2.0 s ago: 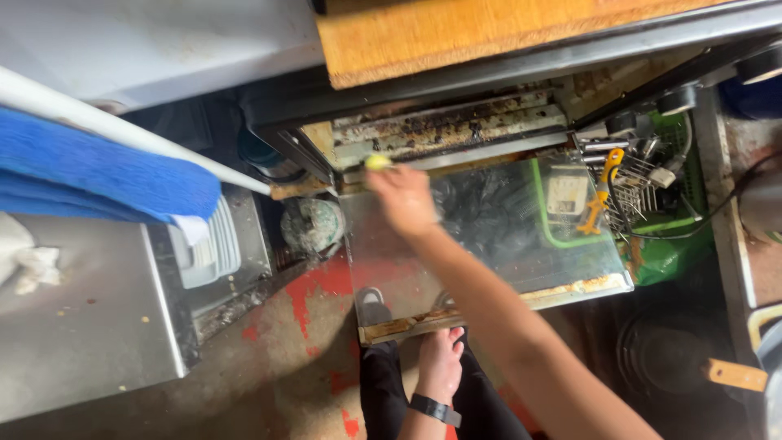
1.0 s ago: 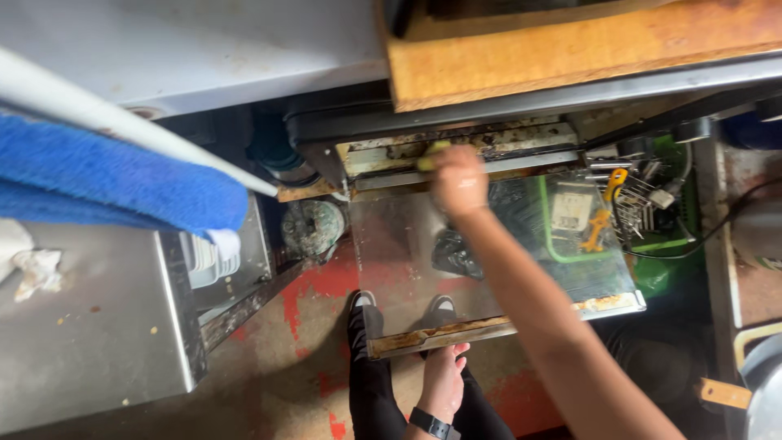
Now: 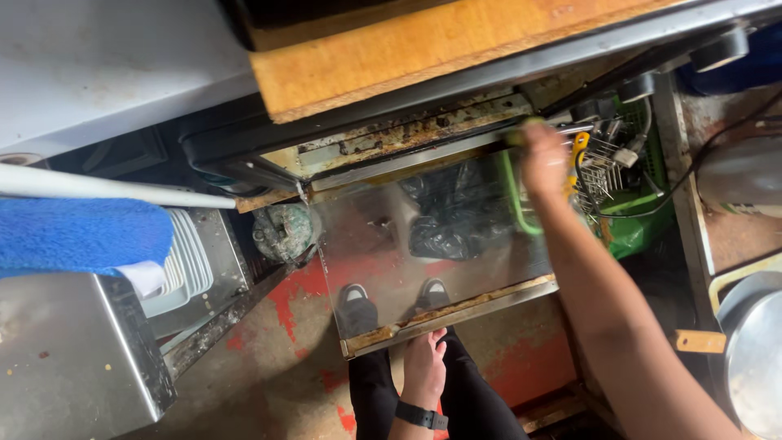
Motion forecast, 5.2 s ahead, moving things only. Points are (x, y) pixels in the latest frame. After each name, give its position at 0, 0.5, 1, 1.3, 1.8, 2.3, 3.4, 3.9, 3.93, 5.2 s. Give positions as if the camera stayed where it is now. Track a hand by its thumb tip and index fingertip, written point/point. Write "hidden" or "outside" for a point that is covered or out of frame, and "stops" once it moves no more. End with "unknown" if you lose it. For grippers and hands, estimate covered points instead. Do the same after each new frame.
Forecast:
yellow-green sponge: (525, 132) (533, 202) (540, 231) (390, 285) (650, 239) (468, 228) (462, 250) hidden hidden hidden
glass oven door: (437, 244) (430, 243) (427, 242) (429, 239) (453, 235) (460, 225) (474, 153) stops
left hand: (427, 326)/(435, 320) (421, 319)/(422, 313) (417, 319)/(419, 310) (410, 313)/(416, 299) (425, 321)/(425, 318) (430, 304)/(441, 306) (322, 317)/(320, 304) outside outside outside
right hand: (528, 136)/(523, 130) (538, 234)/(541, 216) (563, 258)/(559, 241) (414, 312)/(408, 301) (640, 271)/(648, 257) (491, 228)/(485, 224) (438, 265)/(428, 270) outside outside outside

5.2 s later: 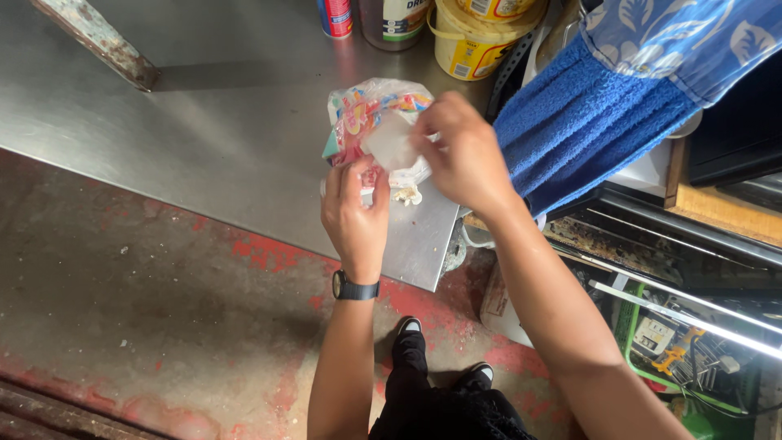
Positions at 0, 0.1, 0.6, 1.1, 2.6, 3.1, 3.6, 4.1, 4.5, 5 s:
glass oven door: (654, 279) (654, 279) (654, 279) (654, 279) (654, 279) (633, 289) (626, 271) (625, 271) (611, 299) (609, 310)
colorful plastic napkin bag: (376, 132) (379, 128) (377, 157) stops
stack of white napkins: (393, 141) (412, 152) (426, 226) (408, 241) (425, 244) stops
white paper napkin: hidden hidden hidden hidden (549, 303) (630, 295) (706, 305) (751, 319) (698, 318) (537, 288)
left hand: (382, 172)/(369, 157) (383, 177)/(365, 157) (426, 267)/(419, 258) (416, 261)/(412, 257) (562, 321)/(552, 267) (578, 294)/(576, 294) (581, 270)/(579, 270) (583, 270)/(574, 275) (569, 317)/(565, 313) (559, 333)/(553, 319)
right hand: (419, 139)/(422, 133) (454, 121)/(460, 121) (435, 271)/(435, 267) (433, 283)/(434, 277) (552, 308)/(541, 283) (609, 305)/(622, 285) (685, 311)/(690, 299) (734, 323)/(737, 319) (686, 335)/(687, 316) (535, 310)/(531, 309)

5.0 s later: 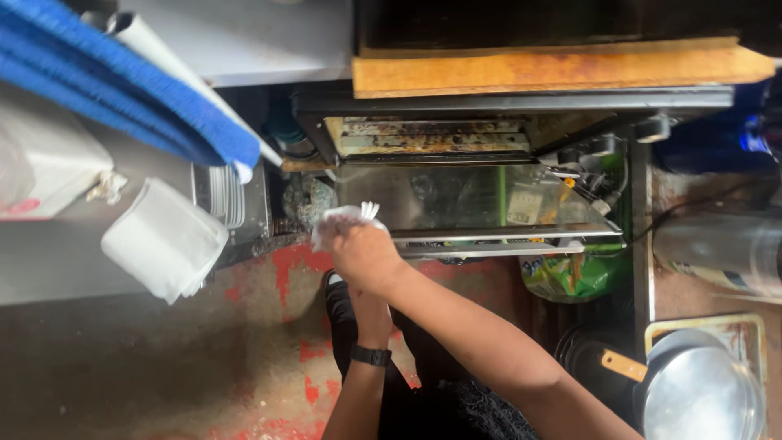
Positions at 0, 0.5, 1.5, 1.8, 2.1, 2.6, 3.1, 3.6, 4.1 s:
glass oven door: (462, 205) (451, 226) stops
white paper napkin: (345, 225) (551, 232) (550, 234) (533, 243) (360, 258) (497, 202) (390, 246) (334, 211) (394, 161)
left hand: (378, 265)/(377, 250) (371, 284)/(369, 270) (374, 287)/(368, 268) (374, 288)/(370, 271) (364, 291)/(361, 269) (372, 292)/(368, 275) (378, 294)/(371, 274) (378, 293)/(374, 274) (375, 295)/(374, 281)
right hand: (345, 253)/(349, 250) (541, 244)/(527, 228) (569, 250)/(559, 243) (524, 262)/(531, 245) (357, 297)/(357, 258) (482, 231)/(497, 217) (389, 287)/(387, 253) (328, 246)/(330, 217) (395, 172)/(396, 163)

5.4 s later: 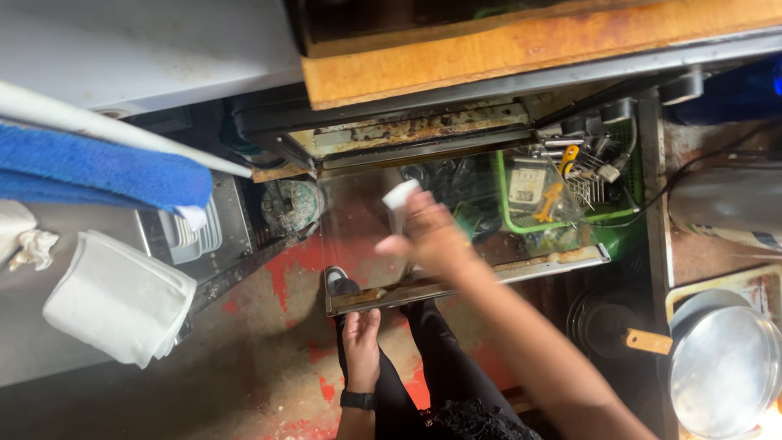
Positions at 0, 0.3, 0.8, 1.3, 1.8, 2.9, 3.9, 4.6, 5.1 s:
white paper napkin: (402, 198) (535, 168) (584, 187) (571, 236) (352, 273) (569, 192) (596, 216) (463, 174) (411, 181)
right hand: (388, 250)/(420, 197) (531, 182)/(530, 183) (596, 194)/(596, 173) (562, 242)/(566, 237) (361, 298)/(349, 276) (563, 194)/(554, 187) (605, 215)/(597, 210) (471, 181)/(473, 182) (417, 202)/(412, 195)

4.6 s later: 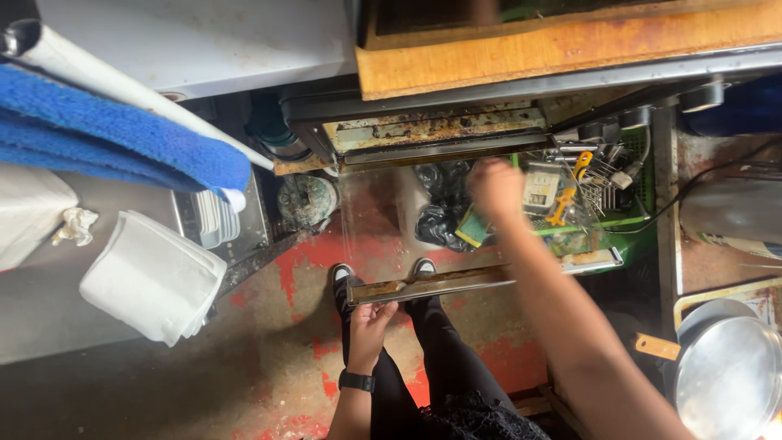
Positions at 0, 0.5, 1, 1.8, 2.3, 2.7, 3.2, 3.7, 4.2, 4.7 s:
white paper napkin: (479, 174) (428, 178) (532, 202) (552, 167) (360, 189) (475, 151) (190, 238) (143, 210) (90, 178) (27, 141)
white paper napkin: hidden hidden hidden hidden hidden hidden hidden hidden (114, 282) (116, 253)
left hand: (394, 303)/(393, 293) (395, 303)/(394, 292) (397, 303)/(397, 292) (396, 303)/(394, 290) (393, 304)/(396, 299) (399, 306)/(399, 301) (401, 300)/(393, 287) stops
right hand: (486, 181)/(488, 181) (433, 199)/(428, 192) (540, 200)/(530, 191) (551, 156)/(551, 170) (351, 204)/(349, 201) (469, 150)/(469, 151) (187, 241)/(183, 232) (187, 322)/(165, 316) (165, 281)/(167, 278) (156, 250)/(160, 254)

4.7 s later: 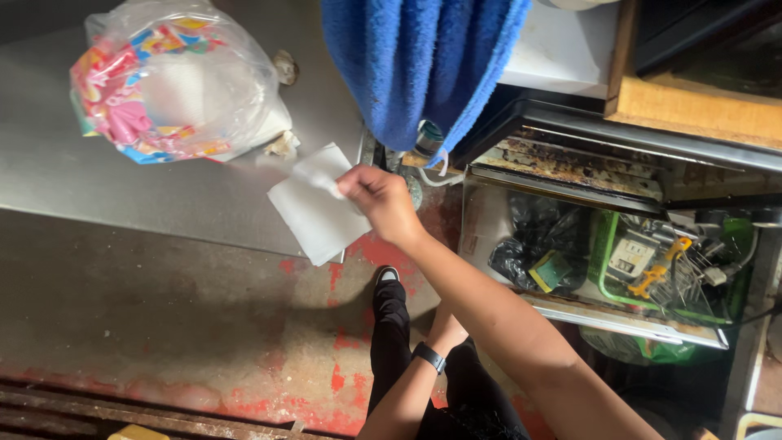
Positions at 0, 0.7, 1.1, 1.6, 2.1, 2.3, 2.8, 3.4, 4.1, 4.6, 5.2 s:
glass oven door: (580, 259) (584, 264) (582, 262) (581, 260) (577, 255) (578, 256) (569, 258) (569, 263) (560, 265) stops
white paper napkin: (312, 175) (297, 161) (402, 197) (504, 275) (486, 222) (497, 201) (651, 239) (665, 304) (559, 284) (649, 297) (651, 241)
left hand: (480, 300)/(478, 291) (488, 303)/(483, 291) (494, 308)/(487, 295) (482, 309)/(480, 295) (488, 309)/(486, 296) (487, 310)/(485, 299) (483, 312)/(481, 307) (483, 310)/(482, 303) (476, 309)/(475, 297) stops
right hand: (341, 184)/(339, 189) (335, 180)/(338, 178) (439, 197)/(441, 192) (491, 310)/(496, 291) (455, 239)/(459, 205) (468, 211)/(472, 184) (614, 228)/(632, 210) (672, 278)/(666, 279) (551, 299)/(542, 283) (630, 316)/(633, 284) (632, 228)/(652, 217)

